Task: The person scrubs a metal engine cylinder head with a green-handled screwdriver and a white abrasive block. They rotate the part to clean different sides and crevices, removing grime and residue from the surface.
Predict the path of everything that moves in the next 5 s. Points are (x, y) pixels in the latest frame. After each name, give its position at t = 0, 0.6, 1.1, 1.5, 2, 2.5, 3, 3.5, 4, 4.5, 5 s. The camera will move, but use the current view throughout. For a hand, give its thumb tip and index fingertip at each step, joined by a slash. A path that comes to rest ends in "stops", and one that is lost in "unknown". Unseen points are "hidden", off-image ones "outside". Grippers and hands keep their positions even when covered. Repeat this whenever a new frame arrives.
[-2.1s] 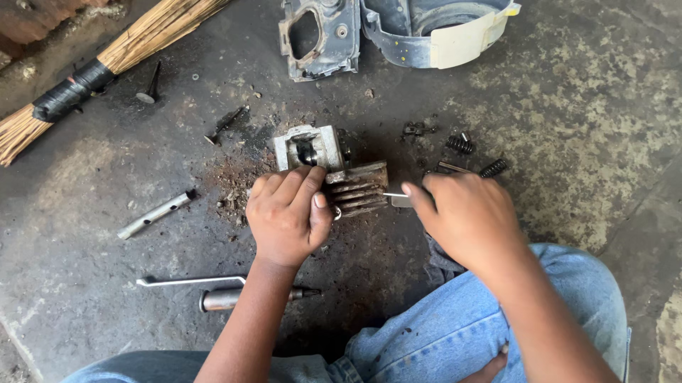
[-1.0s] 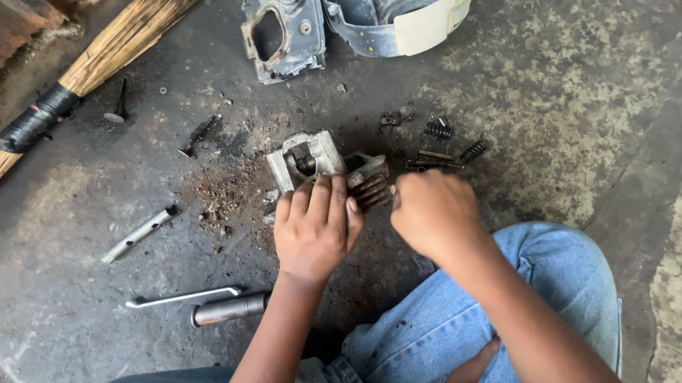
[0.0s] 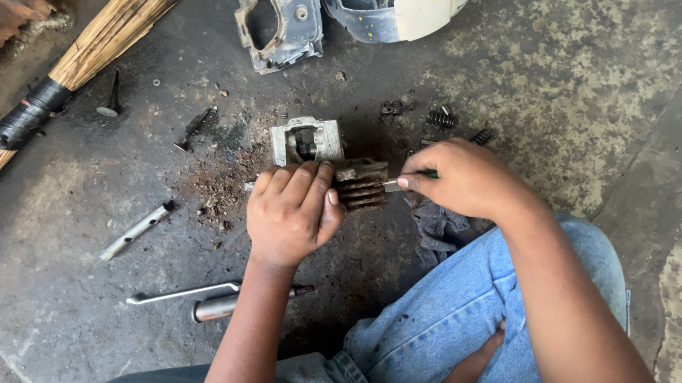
finned metal cylinder head: (323, 168) (307, 147) (307, 156) (306, 158) (323, 165) (327, 160) (301, 153) (302, 157) (302, 155) (288, 153) (286, 156)
green-handled screwdriver: (410, 179) (394, 154) (392, 161) (372, 177) (369, 183) (381, 167) (399, 165) (375, 146) (372, 162) (357, 169) (372, 154)
left hand: (330, 187)/(326, 164) (279, 145)/(288, 151) (270, 120)/(282, 149) (275, 121)/(283, 147) (323, 152)/(314, 168) (313, 143)/(305, 165) (242, 130)/(271, 148) (247, 124)/(270, 149) (244, 123)/(264, 149) (213, 118)/(242, 139) (205, 122)/(237, 144)
right hand: (399, 184)/(403, 180) (378, 157)/(380, 145) (380, 173)/(378, 167) (367, 185)/(369, 185) (387, 181)/(390, 162) (403, 165)/(405, 147) (394, 176)/(390, 168) (387, 138)/(386, 131) (379, 170)/(377, 165) (344, 169)/(373, 186) (366, 151)/(371, 168)

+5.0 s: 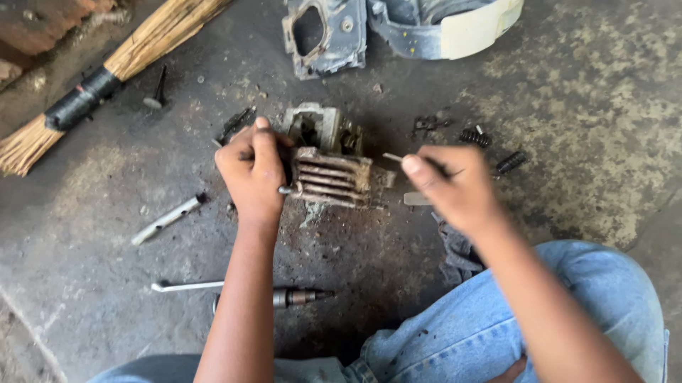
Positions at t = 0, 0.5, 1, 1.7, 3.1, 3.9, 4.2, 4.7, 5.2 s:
finned metal cylinder head: (329, 160) (332, 154) (331, 157) (302, 150) (307, 157) (303, 154) (301, 155) (303, 160) (308, 161)
green-handled screwdriver: (421, 163) (418, 177) (436, 137) (386, 164) stops
flat metal scraper blade: (419, 199) (419, 199) (419, 199) (415, 193) (348, 166) (338, 167) (350, 154) (324, 189) (340, 158)
left hand: (259, 121)/(284, 144) (275, 122)/(295, 139) (268, 121)/(287, 142) (220, 108)/(243, 138) (241, 109)/(257, 141) (236, 99)/(253, 130) (235, 107)/(250, 136) (242, 102)/(254, 136) (239, 106)/(256, 136)
right hand: (409, 161)/(410, 177) (401, 179)/(430, 195) (437, 122)/(438, 176) (423, 197)/(426, 182) (353, 165)/(356, 181) (329, 174)/(349, 189) (345, 156)/(348, 168) (329, 177)/(345, 191) (345, 159)/(356, 165)

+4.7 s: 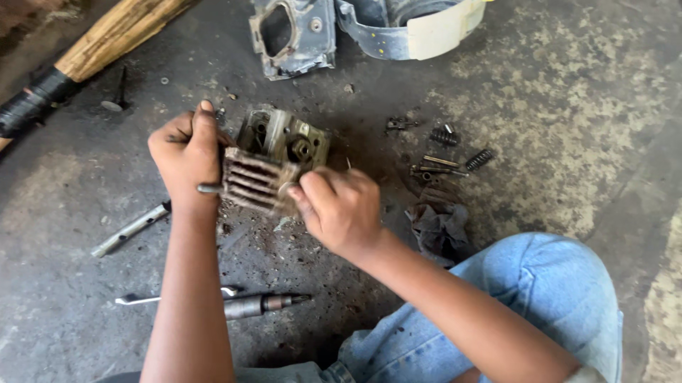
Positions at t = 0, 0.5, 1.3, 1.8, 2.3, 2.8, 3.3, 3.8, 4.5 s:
finned metal cylinder head: (272, 163) (277, 163) (276, 159) (281, 154) (282, 154) (288, 156) (278, 154) (280, 157) (262, 157)
flat metal scraper blade: (292, 189) (311, 157) (311, 167) (321, 161) (323, 153) (338, 158) (319, 168) (344, 193) (339, 154)
left hand: (205, 105)/(220, 140) (202, 110)/(221, 140) (194, 114)/(208, 149) (214, 121)/(216, 160) (215, 121)/(219, 156) (223, 117)/(217, 155) (208, 121)/(213, 158) (217, 122)/(212, 160) (183, 122)/(177, 159)
right hand: (298, 178)/(316, 191) (313, 159)/(324, 165) (311, 172)/(321, 187) (319, 159)/(324, 184) (327, 141)/(330, 172) (340, 153)/(361, 174) (318, 175)/(327, 196) (332, 161)/(339, 190) (341, 153)/(352, 154)

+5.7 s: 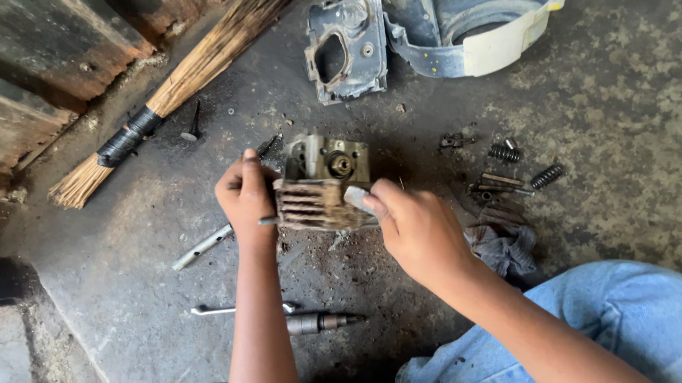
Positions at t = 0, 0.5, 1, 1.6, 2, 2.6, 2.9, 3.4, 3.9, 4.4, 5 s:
finned metal cylinder head: (323, 184) (336, 179) (345, 189) (339, 188) (341, 189) (335, 183) (334, 185) (341, 179) (332, 186) (356, 196) (365, 202)
flat metal scraper blade: (359, 199) (384, 199) (393, 168) (377, 207) (377, 212) (367, 183) (356, 190) (411, 143) (359, 193) (409, 209) (403, 224)
left hand: (248, 154)/(272, 179) (264, 148)/(283, 176) (281, 148)/(291, 181) (278, 141)/(281, 174) (277, 140)/(282, 172) (258, 138)/(276, 169) (263, 139)/(278, 170) (258, 142)/(277, 167) (266, 143)/(280, 171) (294, 141)/(303, 163) (336, 141)/(336, 163)
right hand: (372, 202)/(379, 209) (388, 188)/(394, 217) (405, 167)/(403, 182) (391, 199)/(404, 218) (396, 202)/(396, 215) (396, 183)/(390, 192) (382, 184)/(378, 186) (375, 173)/(384, 184) (373, 189)/(380, 188) (418, 218)/(407, 183) (400, 240)/(406, 224)

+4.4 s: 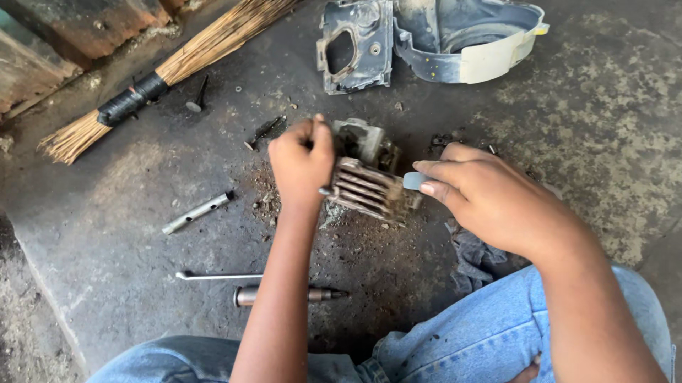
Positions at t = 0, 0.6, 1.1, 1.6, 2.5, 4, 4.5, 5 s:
finned metal cylinder head: (365, 173) (375, 178) (382, 172) (385, 175) (392, 176) (374, 160) (374, 132) (369, 151)
flat metal scraper blade: (416, 182) (409, 195) (412, 184) (421, 186) (436, 180) (461, 158) (488, 120) (475, 128)
left hand: (319, 118)/(322, 141) (357, 121)/(352, 142) (355, 122)/(354, 137) (380, 140)/(378, 159) (380, 145)/(378, 165) (378, 183)/(350, 166) (359, 142)/(342, 130) (348, 157)/(342, 140)
right hand: (424, 187)/(415, 162) (406, 208)/(410, 197) (417, 196)/(428, 190) (424, 191)/(440, 182) (440, 193)/(462, 192) (460, 169)/(480, 161) (488, 126)/(493, 116) (473, 138)/(473, 126)

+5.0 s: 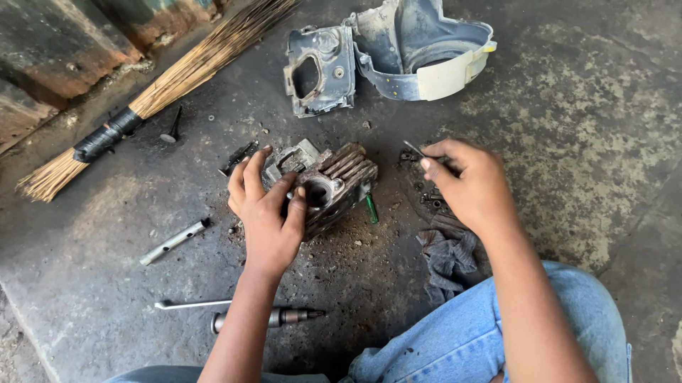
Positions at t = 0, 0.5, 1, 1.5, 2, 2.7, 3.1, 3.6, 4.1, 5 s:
finned metal cylinder head: (323, 185) (324, 189) (334, 196) (336, 201) (330, 201) (341, 230) (346, 236) (352, 245) (335, 229) (314, 213)
flat metal scraper blade: (424, 155) (389, 177) (380, 202) (381, 209) (455, 251) (394, 243) (439, 225) (422, 233) (406, 219) (398, 194)
left hand: (300, 193)/(295, 176) (294, 207)/(297, 186) (314, 215)/(313, 201) (321, 220)/(321, 202) (320, 224)/(320, 199) (315, 252)/(321, 228) (316, 256)/(320, 231) (298, 225)/(303, 228) (270, 203)/(262, 197) (240, 197)/(248, 197)
right hand: (423, 166)/(423, 152) (390, 187)/(389, 171) (382, 209)/(385, 200) (383, 216)/(391, 208) (379, 221)/(381, 214) (412, 270)/(400, 251) (460, 237)/(455, 215) (424, 235)/(433, 228) (406, 223)/(411, 217) (407, 200)/(413, 204)

